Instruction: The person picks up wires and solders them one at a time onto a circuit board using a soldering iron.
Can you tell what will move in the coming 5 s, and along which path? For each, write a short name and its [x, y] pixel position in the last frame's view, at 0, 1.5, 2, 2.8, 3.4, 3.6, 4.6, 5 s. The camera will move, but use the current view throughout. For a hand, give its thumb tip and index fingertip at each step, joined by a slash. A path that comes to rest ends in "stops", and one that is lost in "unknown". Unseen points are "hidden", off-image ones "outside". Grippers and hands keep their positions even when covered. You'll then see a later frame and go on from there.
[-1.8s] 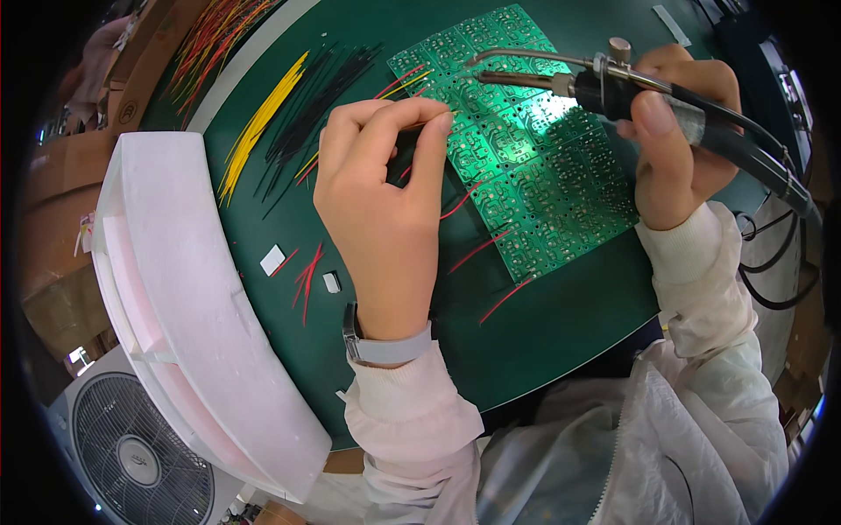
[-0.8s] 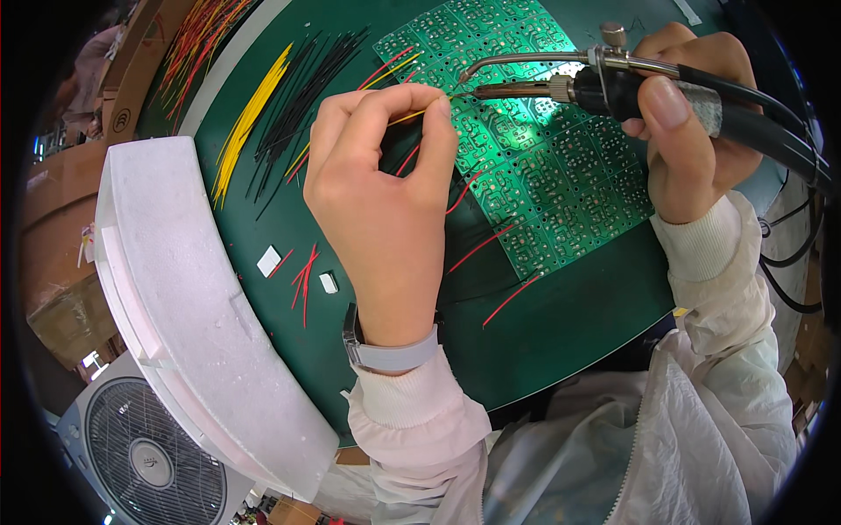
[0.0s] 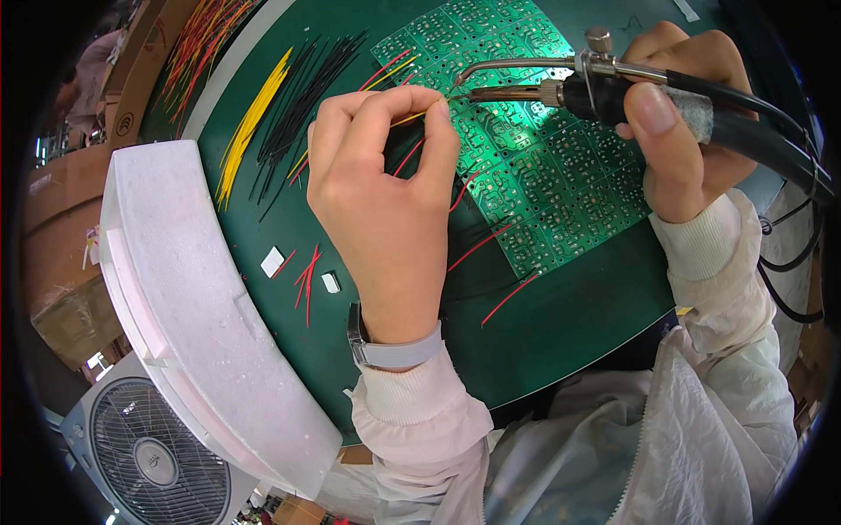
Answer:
soldering iron with solder feeder: [594, 96] [622, 65] [621, 56] [622, 55] [660, 156] [652, 162] [635, 165] [630, 173]
yellow wire: [401, 121] [390, 135] stops
yellow wire: hidden hidden hidden [228, 88] [416, 178] [422, 177] [420, 179] [427, 180]
left hand: [434, 108]/[424, 98] [256, 89]/[247, 84] [252, 89]/[246, 93] [212, 98]/[216, 101] [453, 166]/[451, 151] [461, 164]/[459, 149] [458, 163]/[454, 150] [460, 165]/[456, 155]
right hand: [639, 103]/[646, 68] [662, 53]/[668, 56] [669, 48]/[666, 47] [662, 53]/[666, 38] [707, 173]/[706, 141] [700, 183]/[701, 146] [677, 181]/[689, 139] [668, 204]/[690, 160]

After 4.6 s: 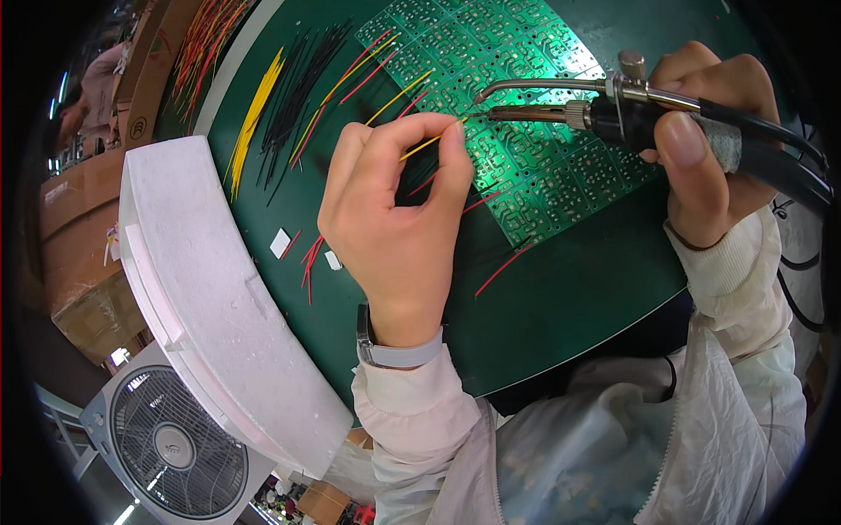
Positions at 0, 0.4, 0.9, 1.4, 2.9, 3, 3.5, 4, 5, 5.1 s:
soldering iron with solder feeder: [620, 121] [616, 131] [631, 130] [633, 127] [671, 185] [671, 186] [654, 188] [656, 191] [663, 183] [660, 182]
yellow wire: [406, 155] [413, 155] [427, 150] stops
yellow wire: hidden hidden hidden hidden [424, 202] [429, 205] [432, 208] [441, 209] [450, 218] [424, 211]
left hand: [446, 137]/[438, 124] [448, 139]/[441, 129] [453, 135]/[448, 127] [431, 127]/[418, 109] [457, 184]/[450, 174] [468, 181]/[457, 174] [475, 187]/[464, 177] [476, 183]/[467, 175] [454, 181]/[449, 173] [386, 159]/[370, 151]
right hand: [667, 134]/[679, 90] [660, 160]/[683, 113] [672, 168]/[693, 111] [677, 167]/[697, 108] [704, 214]/[720, 156] [715, 222]/[728, 161] [697, 231]/[709, 159] [696, 242]/[712, 165] [702, 227]/[715, 160] [694, 222]/[706, 158]

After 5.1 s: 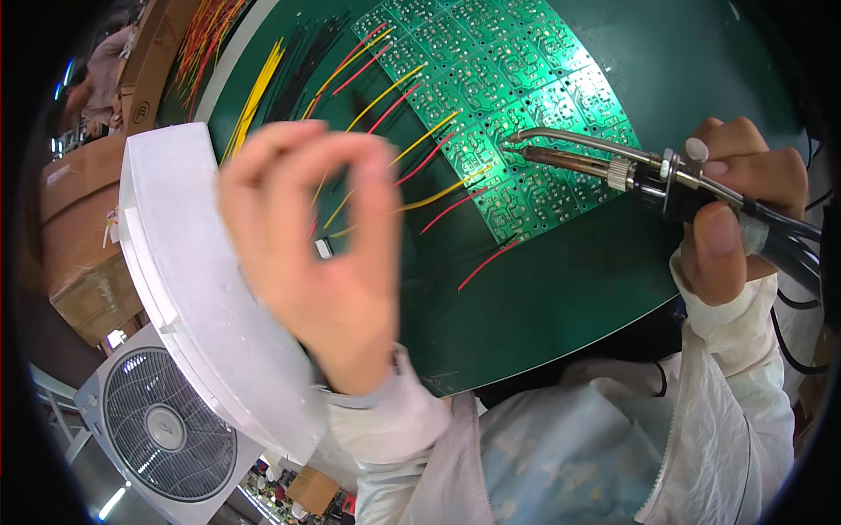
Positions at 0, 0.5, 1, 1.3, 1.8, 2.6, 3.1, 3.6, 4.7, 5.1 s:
soldering iron with solder feeder: [664, 188] [670, 190] [668, 190] [667, 191] [666, 191] [695, 248] [690, 248] [685, 249] hidden hidden
yellow wire: hidden hidden [252, 104] [242, 82] [201, 91] [470, 256] [470, 252] [480, 259] [482, 272] [482, 272]
left hand: [374, 151]/[357, 142] [258, 72]/[256, 74] [256, 80]/[252, 84] [236, 80]/[233, 84] [198, 98]/[200, 93] [495, 226]/[492, 216] [493, 222]/[491, 213] [494, 223]/[496, 217] [470, 236]/[466, 225] outside
right hand: [697, 233]/[714, 166] [693, 241]/[719, 174] [693, 237]/[716, 171] [692, 236]/[716, 169] [692, 236]/[719, 170] [732, 295]/[744, 219] unknown

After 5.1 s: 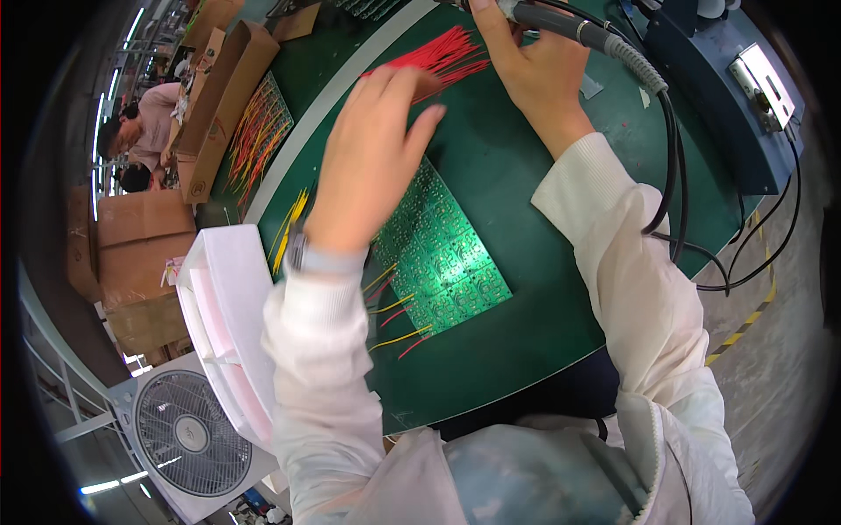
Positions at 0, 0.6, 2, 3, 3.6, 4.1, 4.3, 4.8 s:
soldering iron with solder feeder: [526, 13] [538, 8] [439, 188] [431, 208] [431, 213] [426, 196] [440, 173] [490, 83]
red wire: hidden [388, 81] hidden [368, 273] [369, 273] [364, 274] [362, 270] [355, 260]
left hand: [436, 109]/[427, 95] [414, 68]/[404, 64] [384, 239]/[378, 234] [386, 238]/[381, 234] [388, 237]/[382, 233] [380, 236]/[375, 233] [384, 232]/[379, 230] [331, 243]/[325, 229]
right hand: outside/[497, 8] outside/[512, 0] [447, 180]/[473, 165] [437, 206]/[459, 184] [437, 211]/[462, 187] [435, 192]/[465, 175] [447, 145]/[473, 137] [492, 18]/[520, 34]

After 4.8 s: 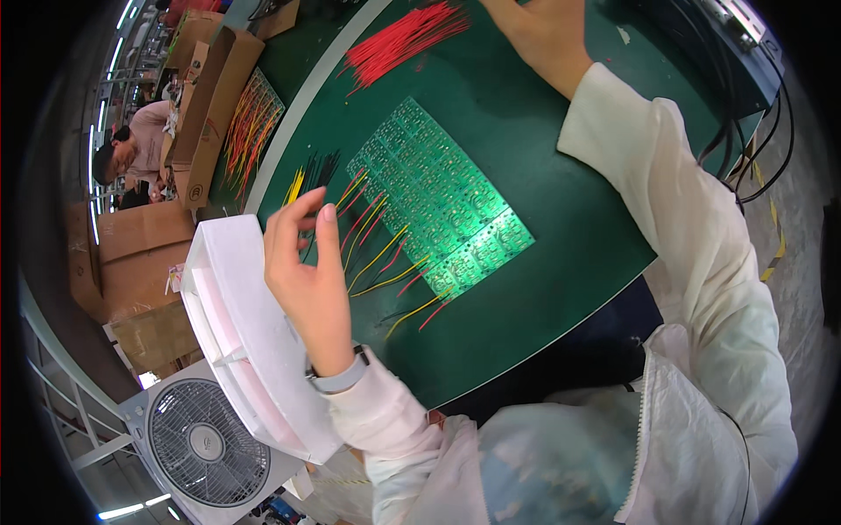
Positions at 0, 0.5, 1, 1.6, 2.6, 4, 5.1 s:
soldering iron with solder feeder: [473, 25] outside hidden hidden [513, 173] [497, 180] [543, 69]
red wire: hidden hidden [401, 11] [376, 223] [387, 245] [382, 244] [392, 231]
left hand: [331, 206]/[324, 193] [450, 36]/[443, 24] [408, 9]/[401, 7] [369, 232]/[367, 226] [405, 228]/[399, 226] [408, 229]/[399, 223] [409, 228]/[401, 218]
right hand: outside outside outside outside [546, 179]/[534, 131] [528, 193]/[522, 138] [562, 81]/[560, 48]

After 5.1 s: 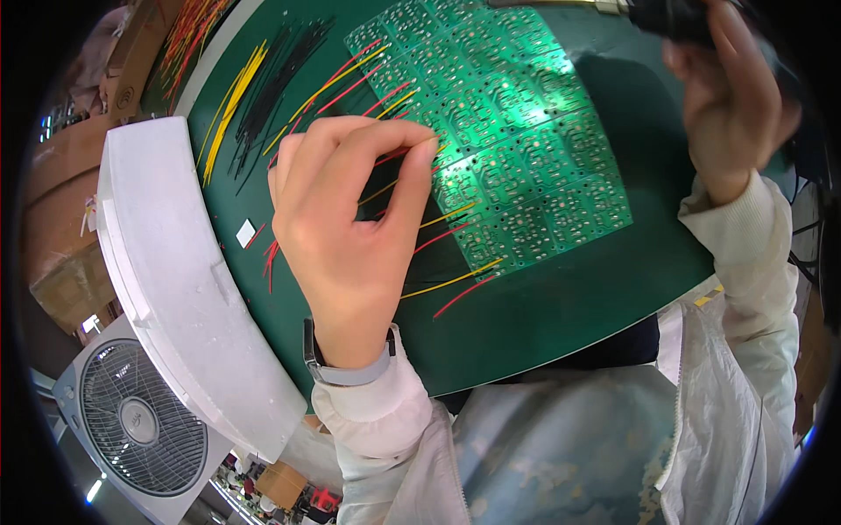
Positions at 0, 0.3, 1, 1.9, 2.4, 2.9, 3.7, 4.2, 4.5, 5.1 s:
soldering iron with solder feeder: [670, 16] hidden hidden hidden hidden [658, 123] [625, 170] [652, 123] [667, 48] hidden
red wire: [388, 157] [350, 189] stops
red wire: hidden hidden hidden [530, 265] [394, 190] [445, 166] [450, 165] [448, 162] [450, 157] [390, 190]
left hand: [410, 157]/[404, 139] [273, 153]/[245, 125] outside [543, 260]/[551, 250] [416, 180]/[412, 166] [423, 175]/[421, 164] [425, 177]/[424, 163] [418, 179]/[422, 162] [419, 171]/[425, 158] [365, 158]/[358, 136]

